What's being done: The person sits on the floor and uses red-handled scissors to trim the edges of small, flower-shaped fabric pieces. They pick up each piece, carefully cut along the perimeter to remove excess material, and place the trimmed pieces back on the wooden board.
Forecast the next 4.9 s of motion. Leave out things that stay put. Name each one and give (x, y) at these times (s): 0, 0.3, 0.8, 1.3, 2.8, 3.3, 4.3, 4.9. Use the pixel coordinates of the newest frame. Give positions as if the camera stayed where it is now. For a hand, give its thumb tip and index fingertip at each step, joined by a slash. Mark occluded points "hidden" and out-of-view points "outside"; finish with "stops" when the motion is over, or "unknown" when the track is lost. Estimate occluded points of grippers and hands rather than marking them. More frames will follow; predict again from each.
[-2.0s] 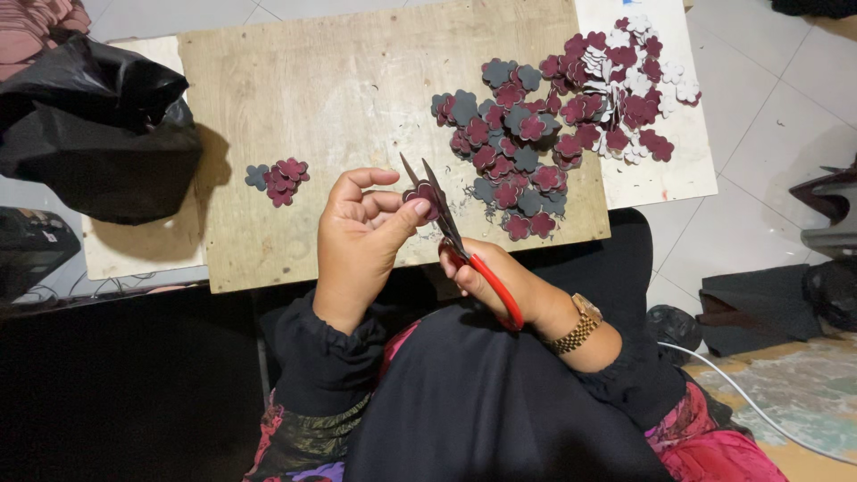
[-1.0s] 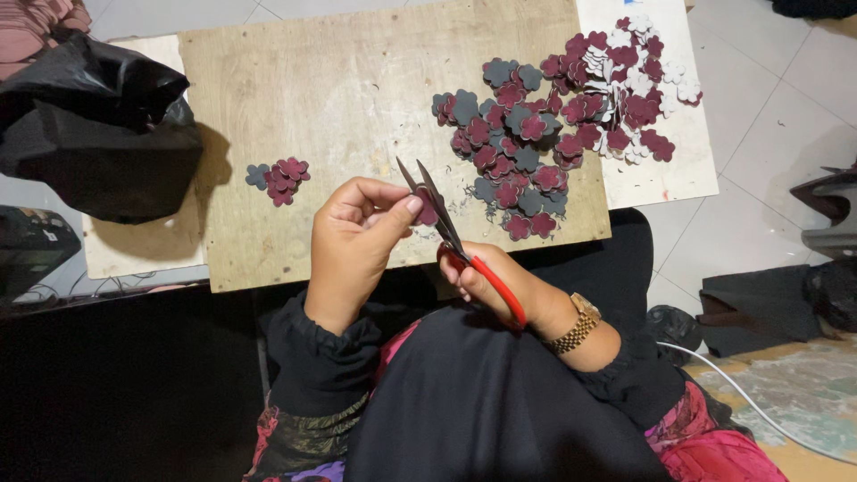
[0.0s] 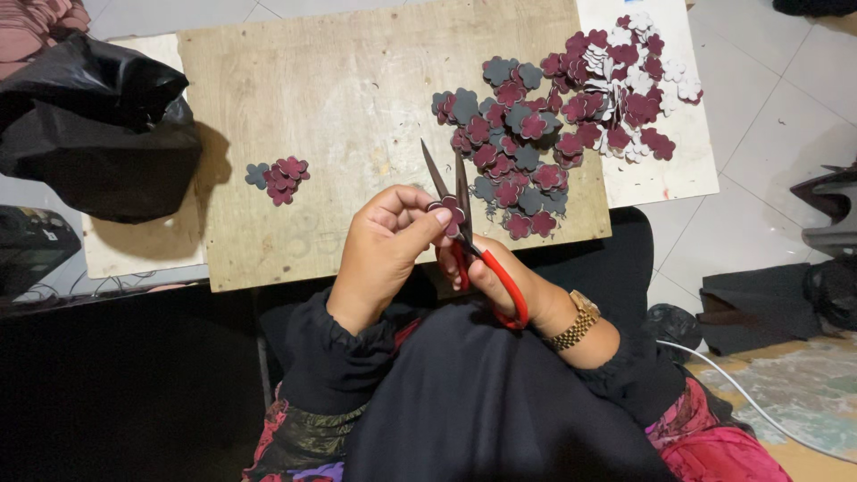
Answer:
maroon fabric flower piece: (446, 216) (449, 219) (447, 212) (439, 211) (418, 206) (421, 205) (412, 203) (421, 202)
left hand: (438, 216)/(437, 212) (441, 216)/(436, 217) (439, 212)/(437, 212) (430, 210)/(428, 209) (416, 206)/(403, 184) (418, 203)/(404, 187) (411, 204)/(408, 190) (422, 205)/(404, 182)
right hand: (480, 270)/(437, 257) (476, 267)/(445, 267) (471, 258)/(454, 266) (467, 261)/(459, 271) (461, 275)/(450, 273) (461, 264)/(457, 274) (462, 273)/(452, 275) (460, 273)/(452, 270)

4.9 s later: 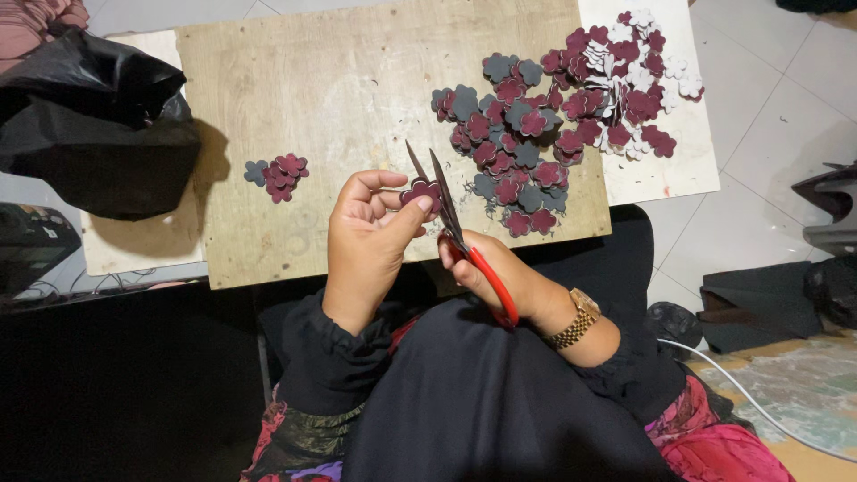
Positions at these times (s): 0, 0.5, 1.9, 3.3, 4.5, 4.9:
maroon fabric flower piece: (420, 199) (416, 203) (432, 217) (448, 214) (434, 211) (425, 211)
left hand: (421, 202)/(403, 179) (416, 206)/(396, 181) (427, 217)/(423, 208) (443, 217)/(441, 222) (430, 209)/(432, 207) (424, 206)/(425, 204)
right hand: (459, 271)/(451, 268) (458, 271)/(456, 273) (462, 275)/(440, 267) (467, 255)/(451, 261) stops

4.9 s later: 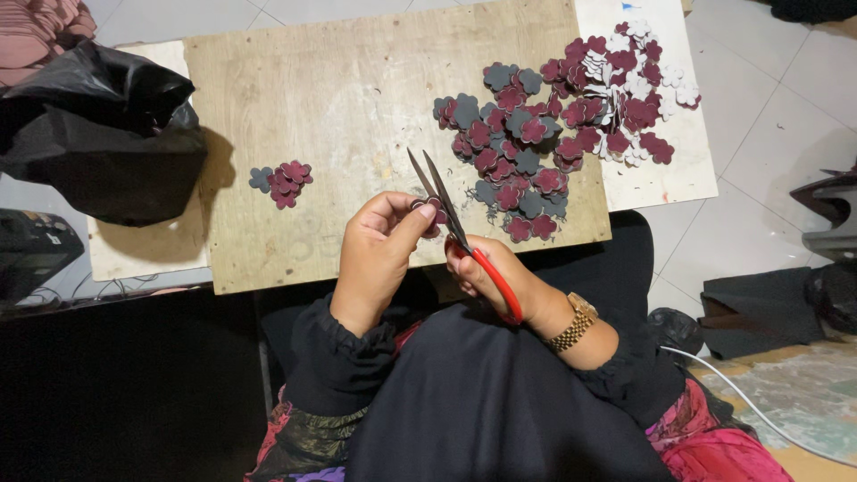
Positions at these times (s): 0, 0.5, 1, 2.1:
maroon fabric flower piece: (427, 217) (435, 216) (428, 216) (412, 204)
left hand: (427, 212)/(427, 210) (430, 213)/(432, 215) (425, 209)/(425, 210) (411, 204)/(409, 195)
right hand: (464, 262)/(459, 273) (466, 263)/(454, 272) (461, 259)/(459, 272) (452, 271)/(440, 270)

